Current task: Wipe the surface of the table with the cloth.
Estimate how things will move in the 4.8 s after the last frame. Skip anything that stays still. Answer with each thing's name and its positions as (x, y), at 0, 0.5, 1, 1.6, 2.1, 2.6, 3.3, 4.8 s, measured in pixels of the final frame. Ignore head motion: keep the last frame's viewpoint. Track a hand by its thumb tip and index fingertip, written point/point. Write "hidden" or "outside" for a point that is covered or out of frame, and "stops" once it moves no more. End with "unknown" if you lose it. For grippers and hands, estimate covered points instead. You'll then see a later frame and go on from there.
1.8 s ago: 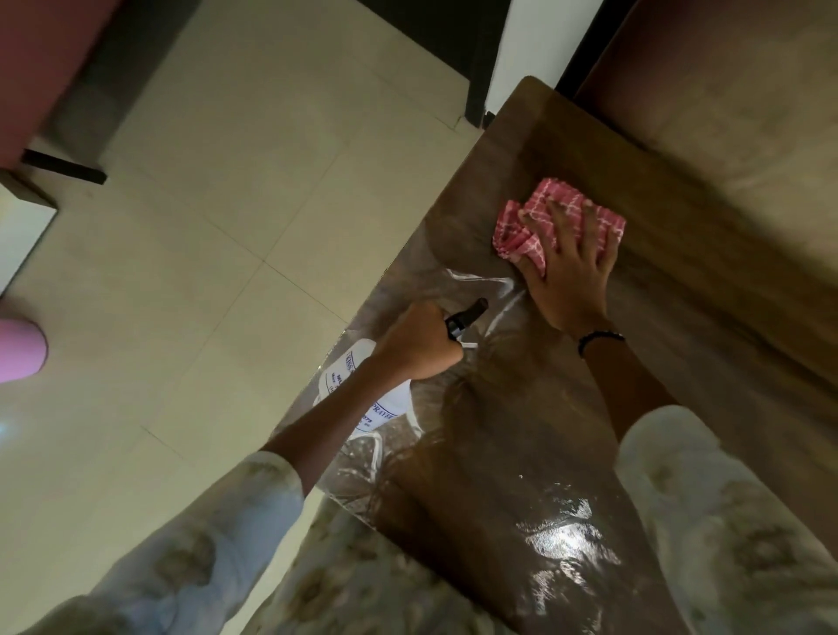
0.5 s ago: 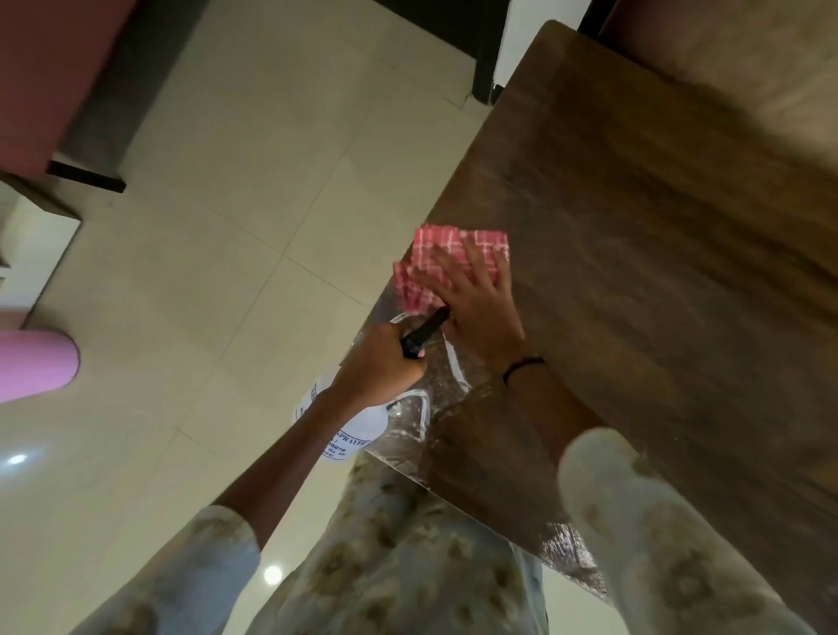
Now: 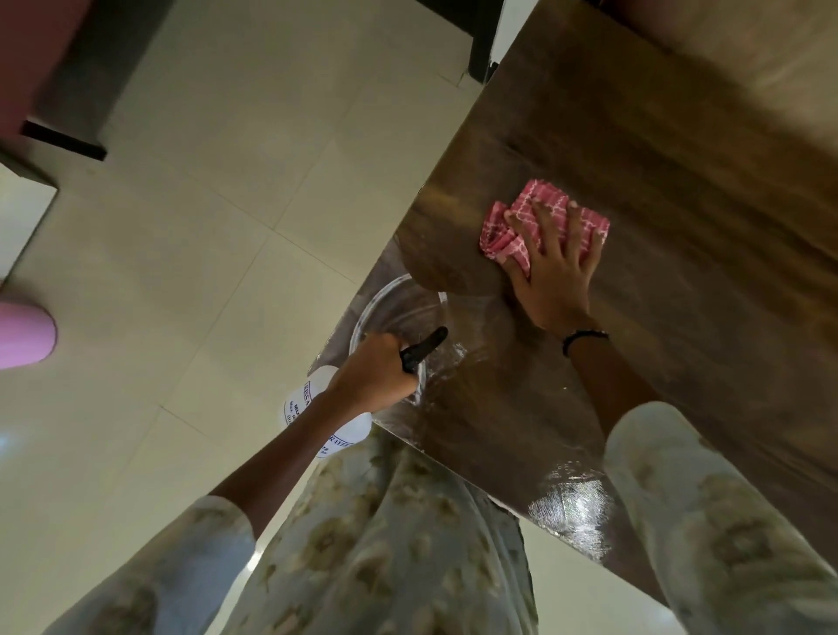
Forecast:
red checked cloth: (543, 228) (471, 262) (479, 279) (497, 324) (462, 396) (364, 392) (416, 404) (673, 555)
white spray bottle with black trigger: (351, 397) (326, 399) (299, 436) (334, 498) (322, 509) (248, 487) (307, 421) (444, 421)
left hand: (405, 368)/(405, 370) (373, 358)/(372, 364) (347, 387)/(346, 395) (380, 469)/(377, 475) (362, 463)/(353, 477) (283, 441)/(283, 441) (347, 385)/(351, 380) (490, 427)/(467, 374)
right hand: (503, 255)/(518, 217) (427, 290)/(444, 255) (443, 314)/(451, 274) (458, 356)/(472, 317) (422, 428)/(433, 387) (344, 436)/(330, 398) (397, 449)/(386, 407) (624, 547)/(659, 519)

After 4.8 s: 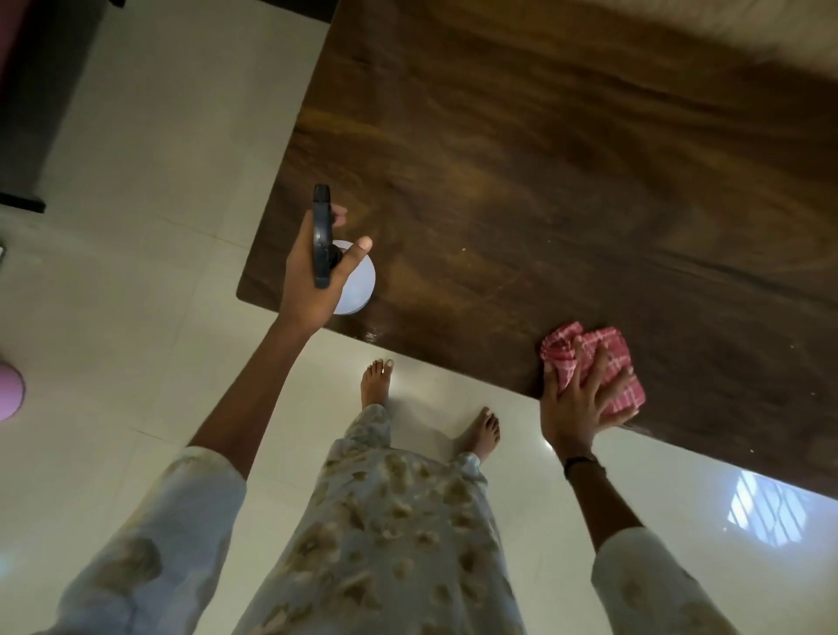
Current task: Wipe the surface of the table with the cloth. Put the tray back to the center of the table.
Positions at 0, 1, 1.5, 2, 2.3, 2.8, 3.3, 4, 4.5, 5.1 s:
red checked cloth: (593, 367) (382, 281) (383, 303) (366, 280) (357, 276) stops
white spray bottle with black trigger: (340, 268) (268, 219) (307, 243) (305, 240) (294, 234) (279, 233) stops
left hand: (367, 245)/(340, 210) (255, 170)/(232, 137) (295, 215)/(274, 177) (300, 213)/(281, 179) (285, 234)/(235, 178) (469, 356)/(456, 326) outside outside outside outside
right hand: (547, 369)/(575, 342) (355, 311)/(347, 278) (369, 343)/(344, 303) (383, 323)/(356, 306) (360, 302)/(342, 291) (681, 416)/(643, 400) outside outside outside outside

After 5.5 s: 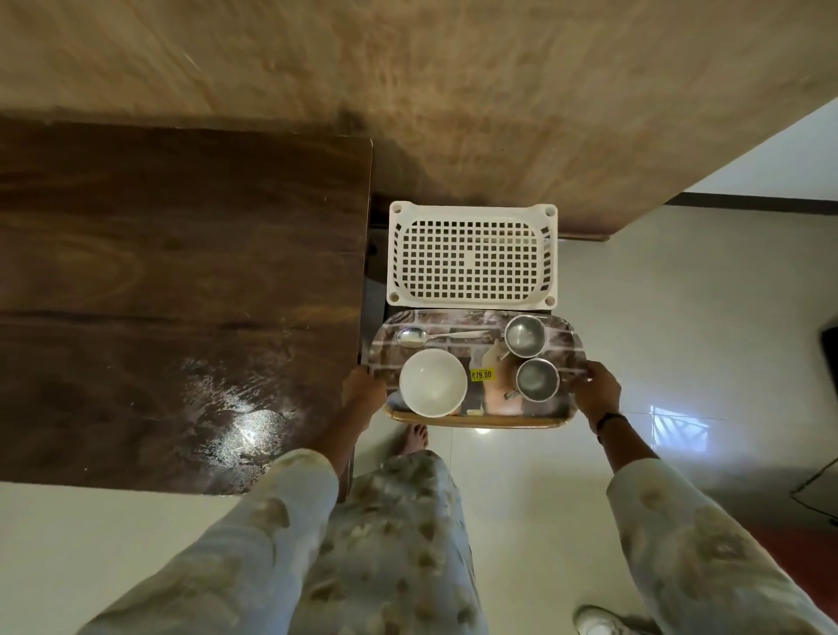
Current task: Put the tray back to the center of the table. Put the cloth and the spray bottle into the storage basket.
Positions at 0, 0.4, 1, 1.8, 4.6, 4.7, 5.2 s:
printed tray with bowl, cups and spoon: (477, 368) (476, 378) (286, 337) outside outside outside outside
left hand: (378, 379)/(375, 378) (357, 390)/(363, 381) (100, 352)/(108, 327) outside outside outside outside
right hand: (571, 385)/(579, 370) (584, 401)/(587, 386) (420, 381)/(419, 374) outside (60, 306)/(77, 300) (59, 304)/(72, 300) outside

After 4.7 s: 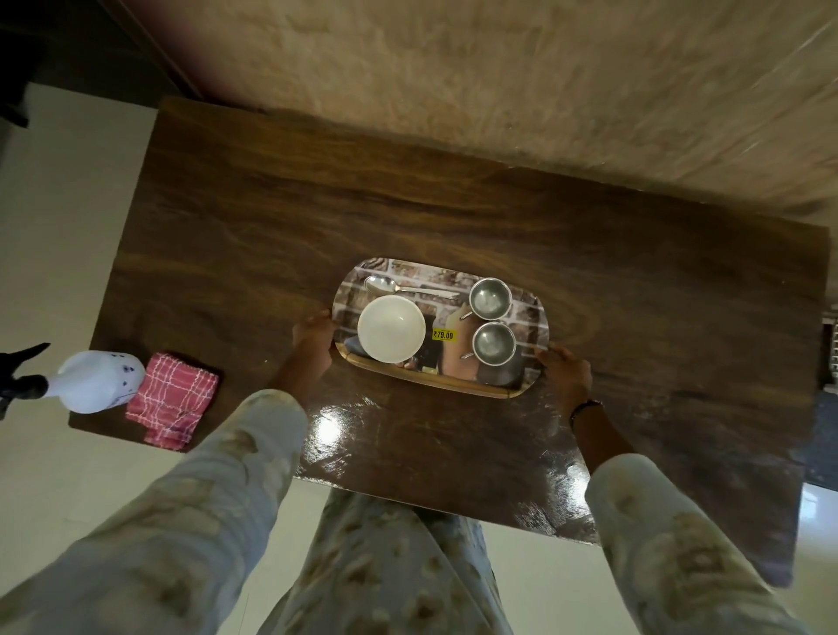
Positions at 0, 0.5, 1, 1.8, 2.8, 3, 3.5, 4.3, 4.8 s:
red checked cloth: (173, 398) (173, 398) (173, 398) (178, 406) (640, 543) (758, 553) outside outside outside
white spray bottle with black trigger: (86, 382) (86, 382) (86, 382) (107, 376) (495, 528) (607, 533) outside outside outside
left hand: (338, 324)/(337, 319) (250, 420)/(244, 406) (67, 405)/(9, 389) (74, 374)/(59, 338) (570, 575)/(517, 469) (729, 591)/(661, 487) outside outside outside
right hand: (534, 352)/(534, 346) (393, 339)/(386, 337) (177, 395)/(197, 378) (161, 414)/(186, 391) (653, 569)/(646, 524) (781, 581)/(771, 531) outside outside outside

